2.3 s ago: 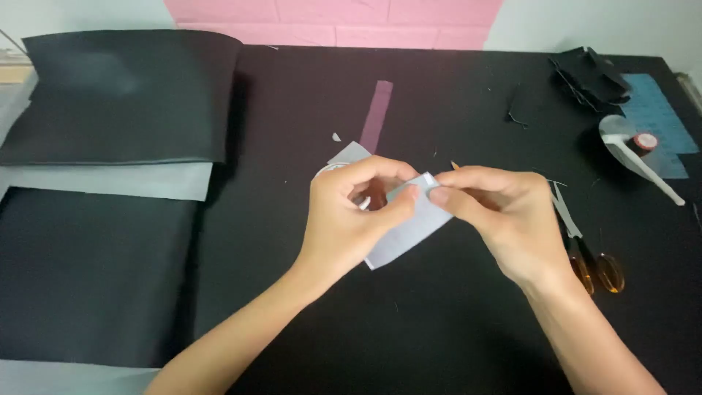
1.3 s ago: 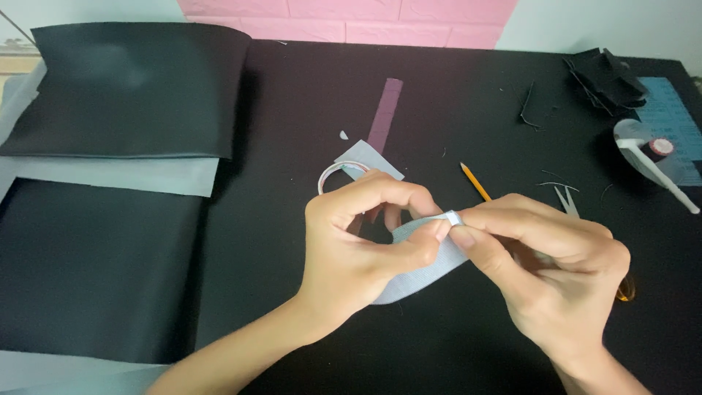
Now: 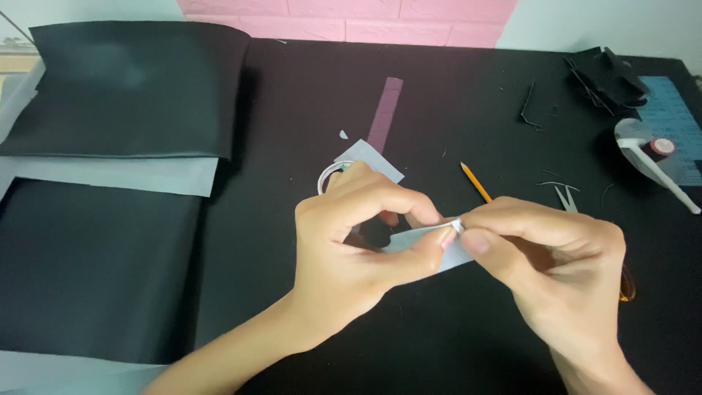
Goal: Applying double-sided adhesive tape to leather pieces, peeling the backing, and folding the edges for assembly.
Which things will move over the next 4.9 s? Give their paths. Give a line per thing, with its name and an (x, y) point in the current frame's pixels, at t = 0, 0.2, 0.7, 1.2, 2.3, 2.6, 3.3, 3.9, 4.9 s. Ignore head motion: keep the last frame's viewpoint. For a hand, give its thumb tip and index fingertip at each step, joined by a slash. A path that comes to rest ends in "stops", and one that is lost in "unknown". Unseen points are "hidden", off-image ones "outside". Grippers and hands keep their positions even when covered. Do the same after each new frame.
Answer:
small grey notched leather piece: (426, 252) (424, 248) (412, 248) (430, 248) (454, 248) (455, 251) (441, 238) (448, 235) (445, 243)
left hand: (448, 229)/(430, 232) (449, 230)/(432, 239) (442, 240)/(436, 232) (434, 215)/(434, 212) (453, 232)/(451, 221) (454, 234)/(451, 220) (451, 230)/(456, 232) (447, 225)/(446, 197) (434, 225)/(443, 222)
right hand: (465, 234)/(456, 239) (464, 233)/(457, 237) (465, 228)/(457, 235) (466, 218)/(474, 209) (475, 224)/(479, 224) (476, 219)/(480, 223) (474, 220)/(489, 231) (467, 213)/(469, 213) (465, 228)/(466, 222)

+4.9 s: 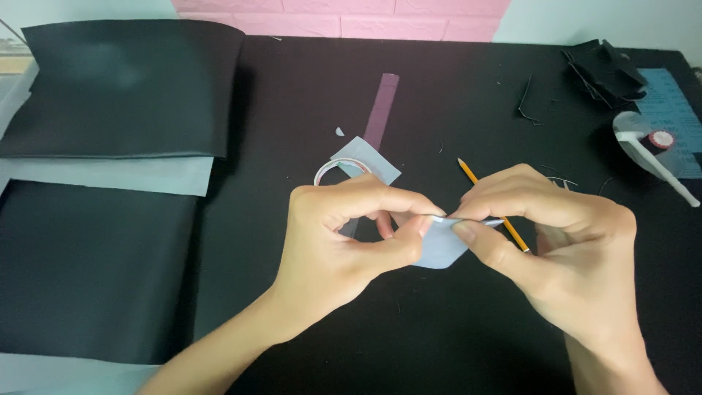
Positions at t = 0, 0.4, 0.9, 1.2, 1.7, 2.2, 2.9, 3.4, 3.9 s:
small grey notched leather piece: (439, 241) (428, 230) (431, 230) (432, 232) (434, 233) (432, 229) (433, 232) (439, 155) (441, 159)
left hand: (426, 224)/(436, 220) (404, 203)/(419, 189) (420, 211)/(424, 203) (420, 215)/(424, 208) (423, 214)/(426, 207) (405, 203)/(423, 192) (408, 187)/(404, 138) (401, 176)/(399, 177) (385, 154)/(394, 115)
right hand: (459, 226)/(460, 220) (478, 199)/(466, 193) (477, 207)/(476, 200) (479, 205)/(476, 203) (478, 207)/(476, 207) (495, 196)/(470, 205) (462, 196)/(460, 184) (492, 137)/(485, 131) (497, 148)/(498, 136)

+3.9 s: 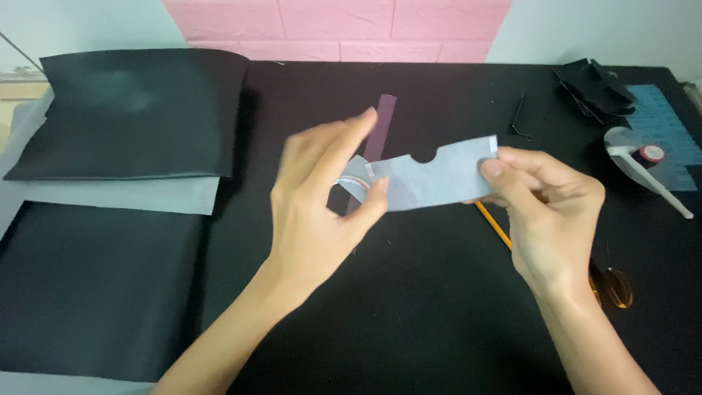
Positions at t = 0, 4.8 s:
left hand: (381, 175)/(388, 140) (490, 191)/(508, 206)

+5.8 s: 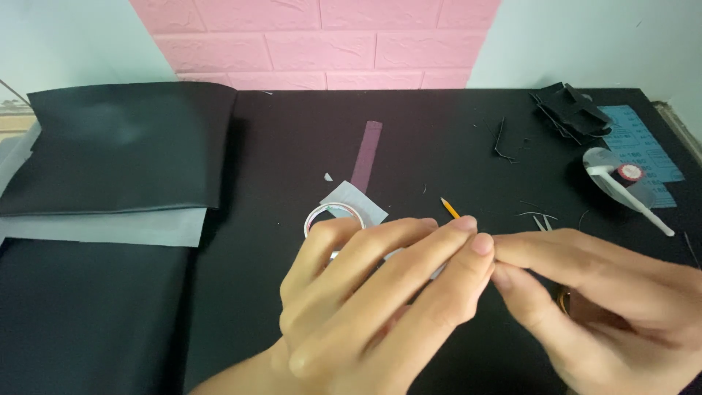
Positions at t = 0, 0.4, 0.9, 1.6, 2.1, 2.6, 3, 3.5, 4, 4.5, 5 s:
small grey notched leather piece: (439, 271) (436, 277) (443, 272) (423, 259) (432, 250) (440, 256) (460, 265) (444, 263) (456, 233) (450, 258) (451, 258)
left hand: (464, 246)/(483, 243) (461, 243)/(488, 242) (461, 242)/(482, 240) (447, 218)/(458, 230) (279, 166)/(288, 174) (421, 231)/(457, 202) (417, 226)/(463, 208) (444, 242)/(448, 224) (435, 198)/(423, 189) (452, 209)/(468, 226) (439, 225)/(451, 248)

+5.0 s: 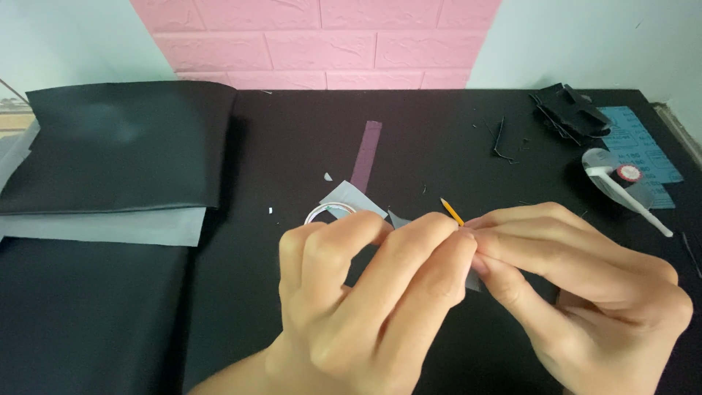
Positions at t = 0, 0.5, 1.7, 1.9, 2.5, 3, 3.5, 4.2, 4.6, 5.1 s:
small grey notched leather piece: (450, 259) (453, 259) (451, 265) (447, 268) (435, 262) (430, 264) (445, 237) (462, 214) (458, 278) (460, 273)
left hand: (439, 226)/(451, 249) (443, 225)/(457, 241) (323, 171)/(324, 193) (267, 184)/(305, 171) (442, 232)/(440, 235) (446, 233)/(438, 237) (409, 207)/(432, 180) (441, 247)/(437, 175) (451, 212)/(453, 224) (452, 226)/(451, 225)
right hand: (473, 252)/(470, 243) (475, 252)/(473, 239) (488, 243)/(483, 226) (490, 238)/(490, 222) (480, 223)/(472, 219) (480, 227)/(467, 225) (466, 223)/(464, 206) (490, 194)/(498, 171) (480, 237)/(468, 226) (478, 240)/(469, 228)

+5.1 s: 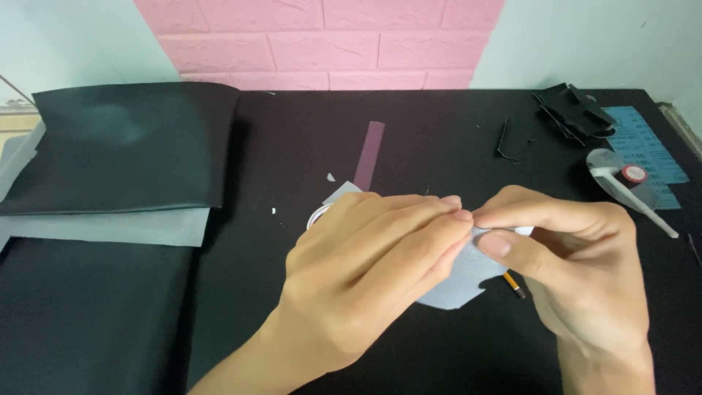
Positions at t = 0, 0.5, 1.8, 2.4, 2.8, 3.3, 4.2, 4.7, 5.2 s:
small grey notched leather piece: (465, 272) (472, 272) (488, 252) (468, 260) (466, 255) (482, 260) (472, 259) (459, 238) (445, 235)
left hand: (458, 225)/(457, 224) (453, 214)/(459, 238) (475, 230)/(472, 236) (462, 230)/(461, 230) (469, 230)/(464, 230) (459, 232)/(462, 223) (452, 206)/(456, 228) (326, 167)/(345, 171) (424, 210)/(418, 204)
right hand: (484, 240)/(474, 228) (490, 244)/(475, 233) (495, 250)/(492, 238) (494, 246)/(487, 234) (492, 245)/(487, 232) (484, 242)/(481, 231) (489, 236)/(484, 225) (493, 216)/(487, 200) (492, 206)/(494, 182)

